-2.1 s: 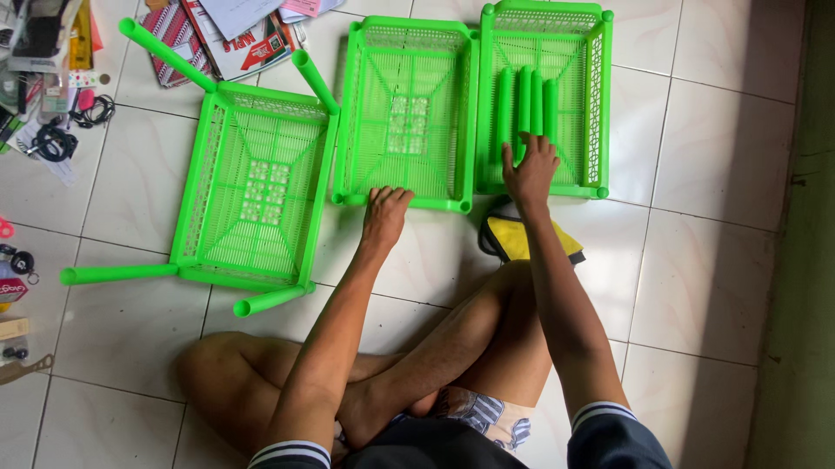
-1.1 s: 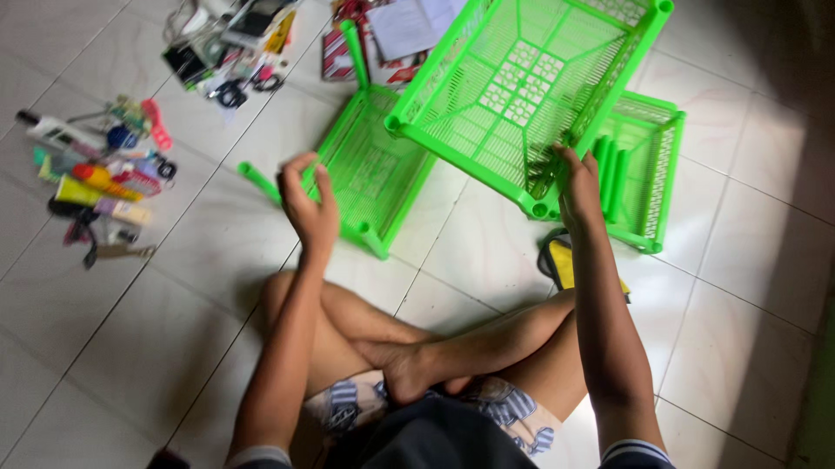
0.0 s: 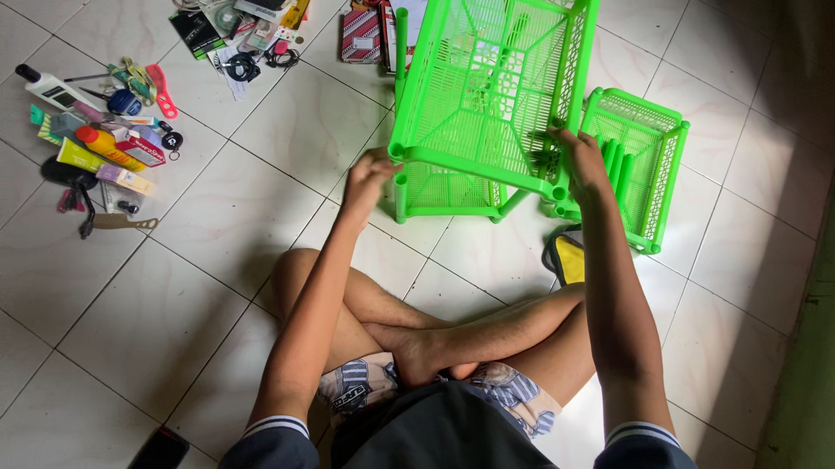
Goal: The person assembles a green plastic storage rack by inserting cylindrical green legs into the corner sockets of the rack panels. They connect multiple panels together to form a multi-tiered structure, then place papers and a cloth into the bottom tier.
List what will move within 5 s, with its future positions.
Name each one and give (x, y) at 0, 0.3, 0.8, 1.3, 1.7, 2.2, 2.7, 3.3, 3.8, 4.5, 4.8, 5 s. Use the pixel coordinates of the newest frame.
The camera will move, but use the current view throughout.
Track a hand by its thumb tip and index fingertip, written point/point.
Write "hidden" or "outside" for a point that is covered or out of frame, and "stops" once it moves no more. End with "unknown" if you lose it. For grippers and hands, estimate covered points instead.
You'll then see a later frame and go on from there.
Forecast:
green basket tray with four legs: (459, 137) (459, 136) (460, 135) (456, 135) (460, 133) (461, 137) (429, 146) (416, 140) (403, 148) (408, 156) (406, 148) (406, 148)
green mesh basket tray: (493, 72) (489, 75) (482, 71) (482, 75) (479, 71) (485, 86) (443, 111) (420, 106) (416, 112) (425, 136) (421, 124) (421, 124)
left hand: (385, 174)/(395, 151) (394, 157)/(402, 161) (394, 161)/(404, 164) (395, 163)/(399, 164) (395, 163)/(399, 163) (379, 165)/(378, 162) (321, 130)/(294, 121) (418, 121)/(393, 80) (492, 164)/(519, 135) (483, 225)/(480, 221) (483, 145)/(468, 138) (495, 150)/(482, 116)
right hand: (560, 131)/(548, 130) (553, 132)/(543, 127) (546, 121)/(539, 113) (540, 113)/(535, 109) (533, 113)/(528, 109) (527, 133)/(525, 131) (451, 201)/(459, 197) (509, 135)/(528, 106) (496, 164)/(501, 156) (449, 248)/(463, 224) (482, 166)/(493, 154) (490, 123)/(495, 109)

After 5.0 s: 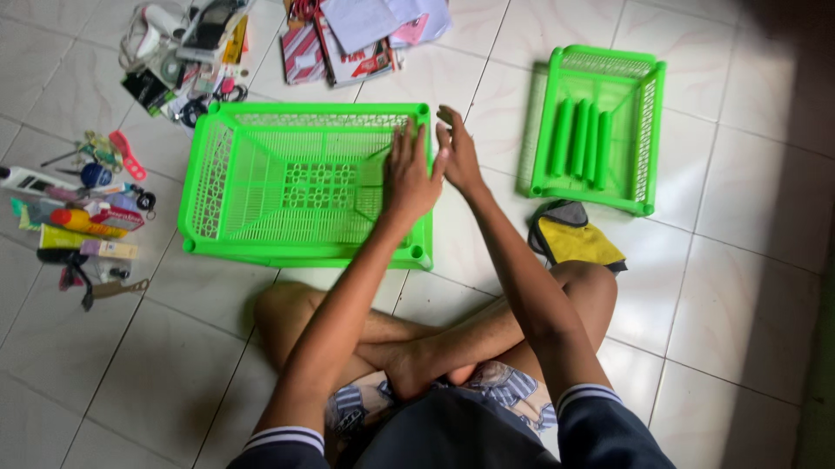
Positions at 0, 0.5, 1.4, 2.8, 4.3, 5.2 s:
green basket tray with four legs: (321, 195) (321, 195) (321, 195) (379, 127) (376, 146) (376, 146)
green mesh basket tray: (311, 182) (311, 182) (311, 182) (367, 89) (361, 106) (333, 137)
green plastic tube leg: (561, 137) (561, 137) (561, 137) (561, 137) (605, 71) (469, 133)
left hand: (446, 154)/(424, 120) (442, 120)/(427, 89) (449, 180)/(442, 146) (281, 141)/(263, 127) (423, 170)/(405, 163) (470, 171)/(466, 150)
right hand: (439, 122)/(444, 104) (439, 150)/(433, 138) (470, 206)/(464, 166) (495, 131)/(491, 139) (669, 48)/(654, 54) (470, 104)/(485, 80)

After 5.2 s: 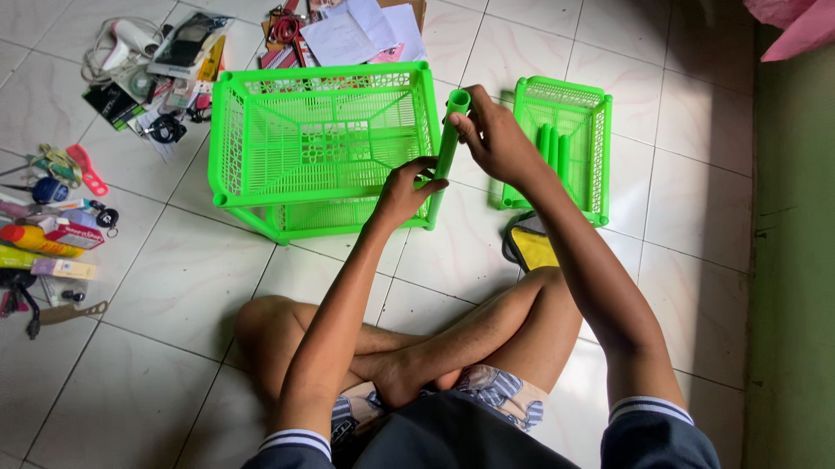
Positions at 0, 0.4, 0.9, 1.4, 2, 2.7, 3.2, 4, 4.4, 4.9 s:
green basket tray with four legs: (350, 169) (350, 169) (350, 169) (350, 169) (350, 169) (350, 169) (350, 169) (350, 169) (350, 169) (363, 145)
green mesh basket tray: (329, 141) (340, 134) (341, 131) (336, 129) (339, 120) (341, 125) (343, 122) (351, 96) (345, 93) (369, 115)
green plastic tube leg: (450, 137) (455, 141) (454, 146) (453, 140) (461, 140) (454, 144) (455, 142) (440, 141) (440, 141) (446, 187)
green plastic tube leg: (543, 149) (543, 149) (543, 149) (543, 149) (543, 149) (543, 149) (543, 149) (552, 139) (548, 148) (564, 124)
left hand: (445, 183)/(440, 165) (452, 176)/(446, 161) (451, 175)/(442, 162) (448, 177)/(441, 164) (447, 175)/(447, 164) (446, 177)/(443, 171) (446, 175)/(444, 169) (448, 178)/(431, 163) (451, 169)/(425, 159) (449, 213)/(438, 205)
right hand: (447, 118)/(458, 99) (460, 121)/(453, 97) (440, 89)/(453, 113) (431, 104)/(448, 127) (446, 100)/(458, 128) (402, 95)/(429, 107) (388, 83)/(423, 94) (543, 175)/(553, 167) (540, 181)/(549, 185) (573, 144)/(555, 155)

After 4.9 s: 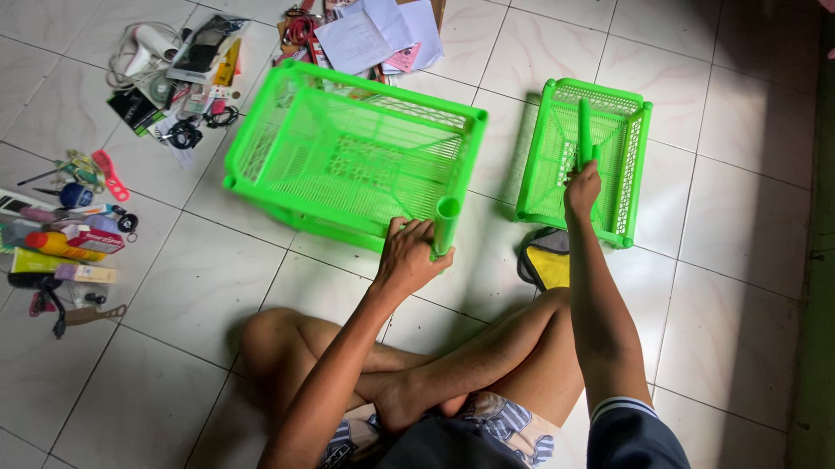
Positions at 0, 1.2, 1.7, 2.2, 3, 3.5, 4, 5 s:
green basket tray with four legs: (363, 172) (345, 207) (345, 207) (345, 207) (345, 207) (345, 207) (345, 207) (353, 191)
green mesh basket tray: (359, 156) (333, 159) (338, 162) (343, 160) (341, 156) (343, 160) (346, 157) (342, 163)
green plastic tube leg: (445, 228) (195, 238) (195, 238) (195, 238) (195, 238) (195, 238) (195, 238) (190, 109)
green plastic tube leg: (584, 137) (439, 219) (383, 258) (368, 276) (376, 253) (384, 254) (388, 252) (186, 235)
left hand: (451, 248)/(439, 240) (391, 240)/(389, 239) (414, 248)/(409, 233) (413, 254)/(409, 236) (409, 253)/(405, 243) (411, 258)/(413, 247) (427, 261)/(412, 244) (364, 248)/(350, 226)
right hand: (594, 160)/(573, 170) (494, 157)/(492, 146) (401, 216)/(410, 185) (379, 245)/(384, 216) (367, 226)/(404, 225) (381, 227)/(411, 235) (378, 220)/(403, 229) (401, 223)/(407, 203)

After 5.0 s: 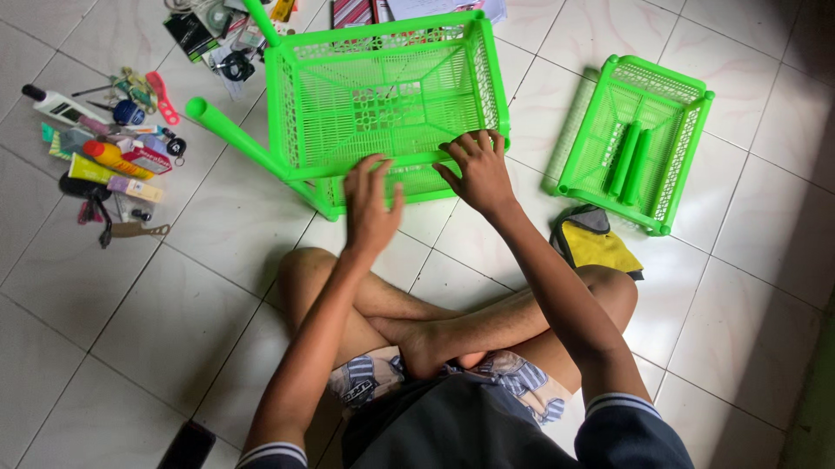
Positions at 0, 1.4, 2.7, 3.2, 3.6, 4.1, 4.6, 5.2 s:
green basket tray with four legs: (394, 130) (377, 144) (377, 144) (377, 144) (377, 144) (377, 144) (397, 139) (412, 109)
green mesh basket tray: (386, 102) (359, 112) (361, 124) (361, 114) (364, 122) (366, 121) (386, 110) (405, 71)
green plastic tube leg: (258, 16) (261, 19) (261, 19) (261, 19) (261, 19) (261, 19) outside hidden
green plastic tube leg: (241, 141) (196, 138) (196, 138) (196, 138) (196, 138) (196, 138) (221, 54) (266, 6)
green plastic tube leg: (624, 159) (599, 59) (476, 145) (489, 143) (480, 131) (450, 144) (442, 191) (344, 139)
left hand: (398, 188)/(388, 163) (474, 178)/(461, 164) (471, 186)/(460, 167) (468, 190)/(461, 174) (463, 202)/(462, 180) (481, 186)/(457, 184) (449, 220)/(438, 216) (436, 189)/(429, 171)
right hand: (436, 169)/(443, 149) (672, 56)/(652, 54) (457, 124)/(469, 139) (473, 128)/(495, 147) (461, 79)/(463, 94) (399, 127)/(437, 119) (463, 133)/(472, 124) (445, 158)/(452, 132)

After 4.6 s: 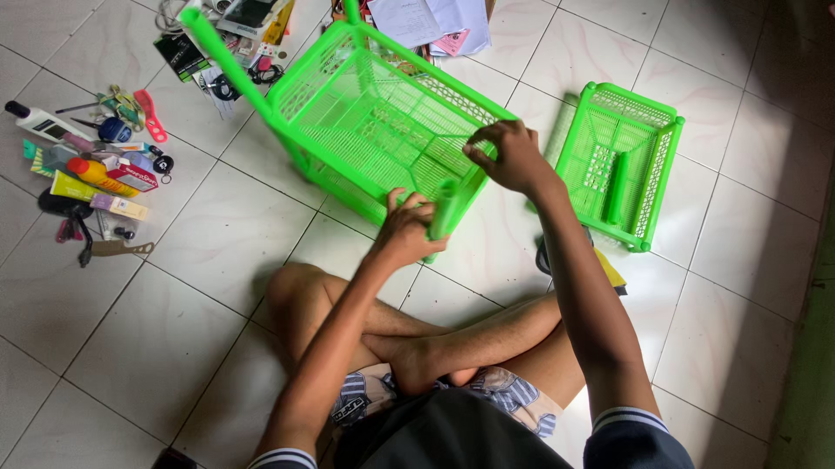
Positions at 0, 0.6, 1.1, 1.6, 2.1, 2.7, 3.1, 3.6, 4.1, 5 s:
green basket tray with four legs: (398, 156) (415, 129) (415, 95) (426, 67) (394, 117) (392, 131) stops
green mesh basket tray: (389, 128) (410, 92) (397, 74) (408, 54) (372, 90) (385, 103) (387, 103) (385, 104) (379, 104) (418, 96)
green plastic tube leg: (352, 8) hidden hidden hidden hidden hidden hidden hidden hidden outside
green plastic tube leg: (231, 68) (283, 22) outside hidden hidden hidden hidden hidden hidden outside
green plastic tube leg: (442, 211) (353, 157) (358, 130) (367, 104) (268, 142) (276, 149) stops
green plastic tube leg: (617, 188) (617, 188) (617, 188) (625, 104) (623, 64) (479, 129) (467, 147) (461, 153) (467, 159) (558, 109)
left hand: (446, 237)/(435, 232) (434, 206)/(428, 189) (513, 155)/(508, 135) (501, 135)/(495, 120) (454, 187)/(433, 167) (458, 208)/(444, 188) (457, 210)/(446, 191) (455, 211)/(443, 190) (454, 210)/(442, 188) (495, 207)/(500, 189)
right hand: (463, 154)/(471, 145) (445, 177)/(453, 152) (587, 173)/(607, 161) (608, 154)/(617, 153) (665, 81)/(616, 75) (478, 118)/(493, 143) (447, 145)/(465, 167) (427, 167)/(462, 171) (447, 147)/(470, 160) (486, 186)/(495, 176)

